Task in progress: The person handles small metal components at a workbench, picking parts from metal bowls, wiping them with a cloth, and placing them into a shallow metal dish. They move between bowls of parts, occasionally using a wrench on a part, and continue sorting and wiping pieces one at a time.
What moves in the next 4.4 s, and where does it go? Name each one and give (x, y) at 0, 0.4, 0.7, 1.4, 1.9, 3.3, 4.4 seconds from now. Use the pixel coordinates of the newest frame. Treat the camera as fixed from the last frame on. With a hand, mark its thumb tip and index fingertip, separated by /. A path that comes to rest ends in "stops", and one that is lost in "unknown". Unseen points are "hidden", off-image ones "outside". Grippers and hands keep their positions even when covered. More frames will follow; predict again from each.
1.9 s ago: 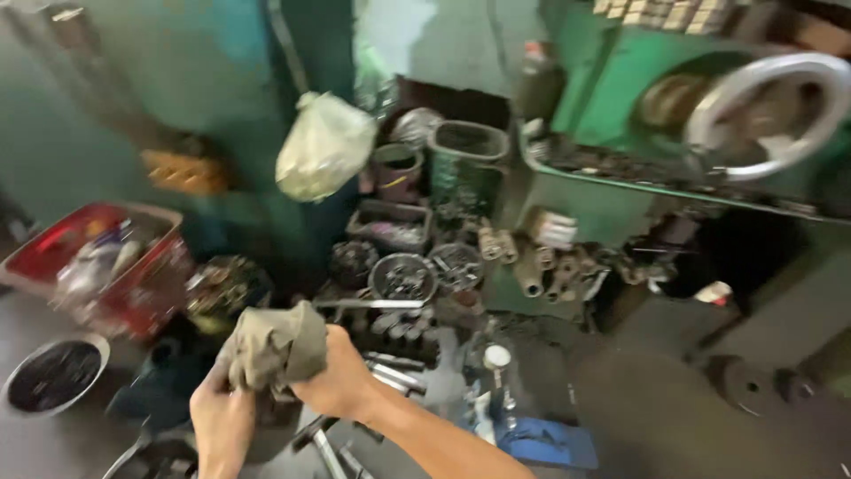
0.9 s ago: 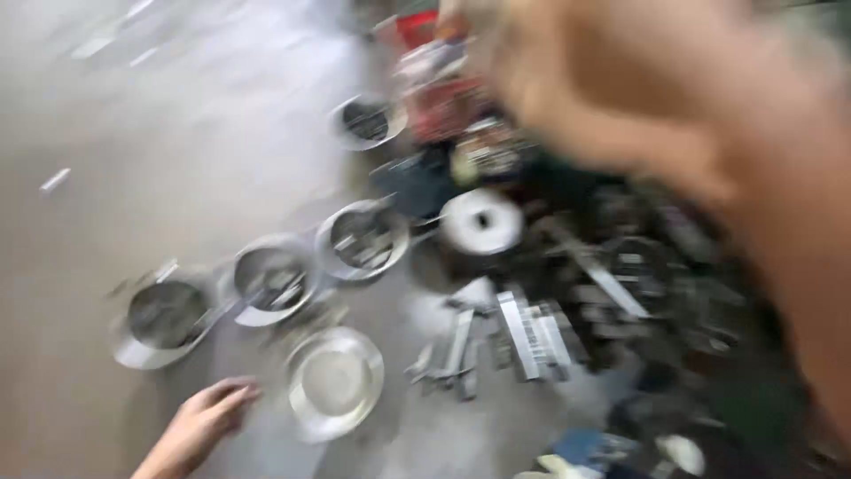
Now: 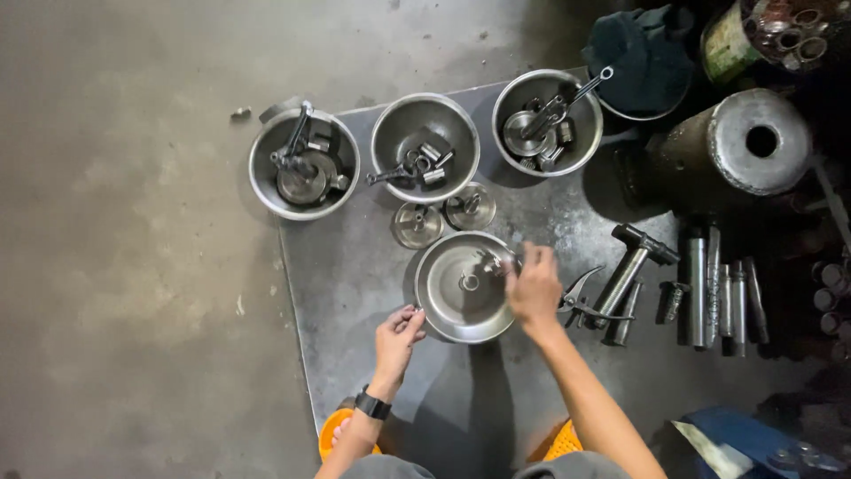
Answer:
shallow round metal dish: (469, 286) (461, 281) (463, 274) (448, 248) stops
dark ring-shaped bearing cage: (469, 282) (457, 276) (460, 271) (449, 257) stops
left hand: (418, 313)/(420, 312) (425, 261)/(421, 260) (466, 236)/(460, 232) (432, 268)/(438, 265) (438, 277)/(444, 269) stops
right hand: (498, 269)/(515, 252) (497, 308)/(500, 316) (467, 318)/(463, 327) (474, 284)/(475, 281) (456, 267)/(451, 262) stops

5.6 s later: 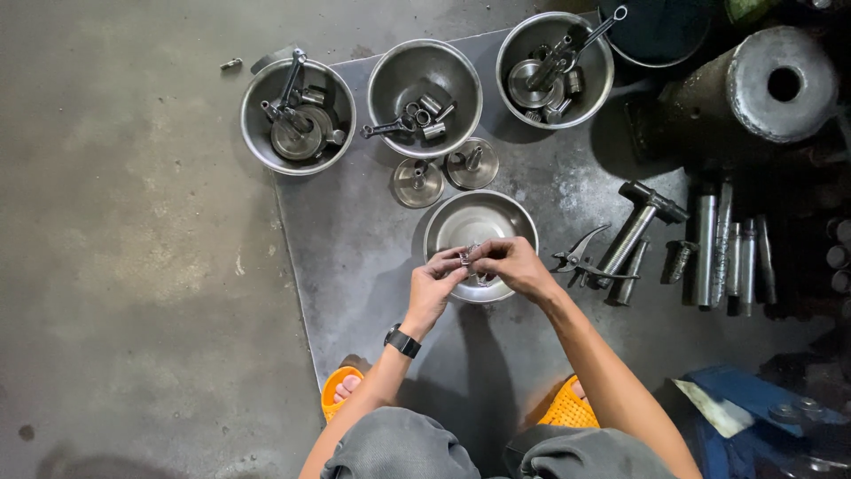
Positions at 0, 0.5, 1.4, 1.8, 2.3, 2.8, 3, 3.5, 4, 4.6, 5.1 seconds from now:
metal pliers: (581, 263) (581, 263) (581, 263) (581, 263) (581, 263) (581, 263) (581, 263) (581, 263) (577, 265) (568, 239) (481, 269)
small needle bearing cage: (464, 258) (457, 253) (453, 254) (454, 257) (457, 259) (460, 265) (461, 264) (463, 264) (450, 248) (453, 249) (445, 254)
left hand: (464, 271)/(469, 261) (457, 267)/(463, 257) (454, 265)/(457, 254) (456, 270)/(458, 258) (455, 274)/(460, 262) (460, 279)/(465, 267) (461, 279)/(466, 266) (462, 278)/(469, 264) (451, 263)/(455, 248) (448, 256)/(457, 253) (445, 256)/(452, 252)
right hand: (477, 263)/(472, 258) (489, 267)/(498, 262) (480, 266)/(482, 259) (463, 256)/(463, 248) (465, 270)/(464, 265) (469, 264)/(468, 261) (480, 259)/(472, 253) (467, 266)/(467, 262) (558, 279)/(555, 237) (536, 247)/(535, 250) (482, 276)/(489, 268)

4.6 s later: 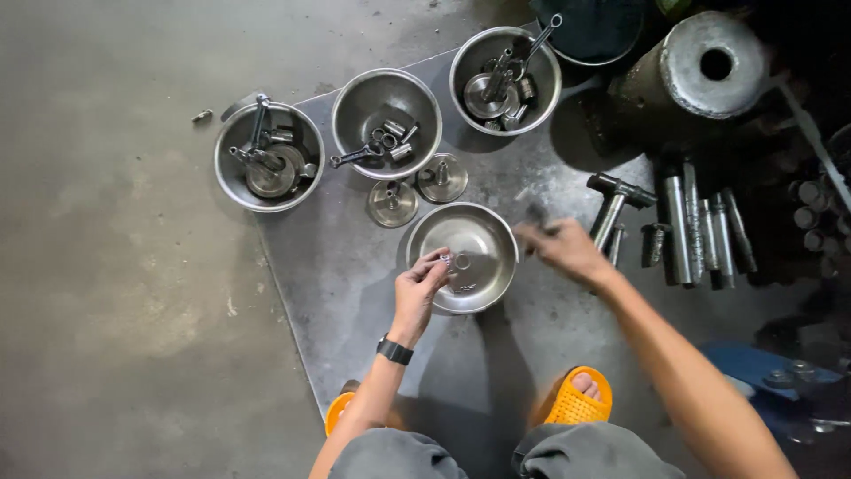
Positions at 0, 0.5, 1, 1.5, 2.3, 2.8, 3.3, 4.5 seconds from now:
metal pliers: (536, 226) (464, 269) (461, 273) (465, 272) (460, 271) (543, 227) stops
small needle bearing cage: (445, 257) (438, 263) (434, 266) (439, 265) (433, 266) (410, 268) (424, 262) (436, 268)
left hand: (441, 264)/(450, 260) (438, 265)/(444, 260) (437, 268)/(440, 270) (436, 264)/(439, 267) (434, 261)/(436, 264) (419, 261)/(424, 268) (424, 266)/(430, 263) (435, 278)/(440, 268)
right hand: (524, 240)/(525, 243) (478, 278)/(483, 268) (476, 281)/(482, 278) (474, 281)/(482, 275) (469, 283)/(478, 275) (549, 239)/(564, 226) (470, 251)/(464, 231) (448, 271)/(450, 259)

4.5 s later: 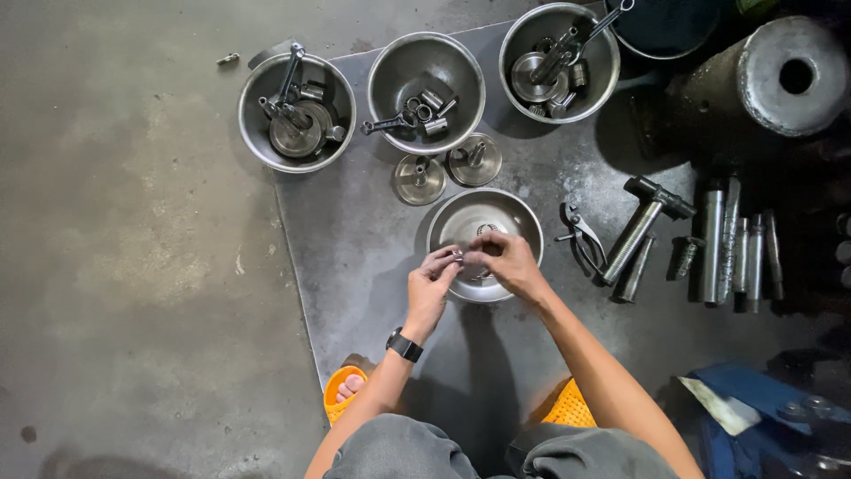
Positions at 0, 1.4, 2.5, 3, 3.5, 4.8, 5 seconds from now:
right hand: (469, 261)/(472, 249) (489, 272)/(493, 265) (479, 276)/(485, 265) (479, 251)/(478, 247) (468, 262)/(470, 255) (474, 261)/(476, 256) (537, 230)/(552, 222)

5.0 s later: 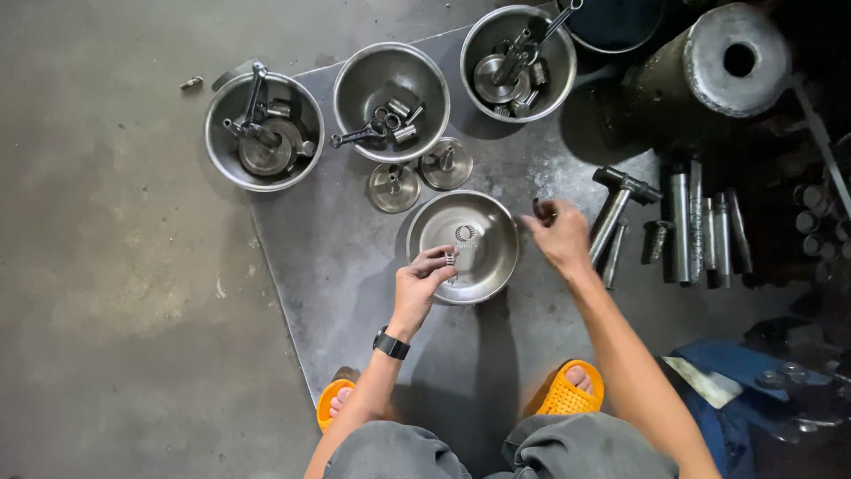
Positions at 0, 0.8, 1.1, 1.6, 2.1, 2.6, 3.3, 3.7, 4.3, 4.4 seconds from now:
metal pliers: (545, 214) (490, 261) (485, 262) (479, 262) (476, 264) (479, 253) (468, 254) (484, 227) (477, 232) (480, 241)
small needle bearing cage: (449, 258) (455, 251) (456, 253) (448, 251) (445, 254) (431, 250) (432, 253) (442, 246) (449, 249) (443, 247)
left hand: (453, 272)/(456, 259) (451, 254)/(460, 251) (453, 257)/(460, 255) (447, 252)/(452, 252) (444, 253)/(447, 252) (432, 248)/(435, 252) (421, 256)/(432, 250) (439, 258)/(443, 246) (447, 258)/(452, 250) (441, 254)/(447, 245)
right hand: (517, 224)/(530, 215) (493, 273)/(494, 258) (489, 276)/(490, 257) (481, 275)/(488, 266) (479, 276)/(487, 267) (479, 269)/(488, 261) (473, 268)/(481, 258) (468, 249)/(468, 247) (461, 252)/(470, 250) (466, 253)/(478, 253)

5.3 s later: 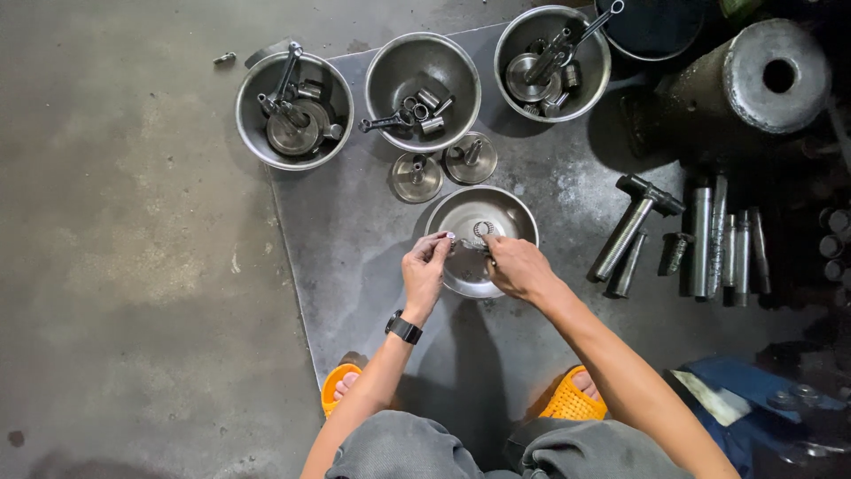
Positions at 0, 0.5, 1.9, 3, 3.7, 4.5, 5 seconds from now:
metal pliers: (481, 247) (481, 251) (566, 206) stops
left hand: (447, 241)/(452, 239) (453, 243)/(456, 241) (444, 252)/(451, 241) (439, 254)/(445, 246) (453, 262)/(457, 252) (443, 255)/(448, 247) (451, 263)/(453, 253)
right hand: (489, 261)/(488, 244) (486, 265)/(493, 258) (474, 245)/(471, 240) (466, 272)/(470, 261) (462, 253)/(468, 244) (469, 258)/(471, 250) (460, 253)/(461, 250)

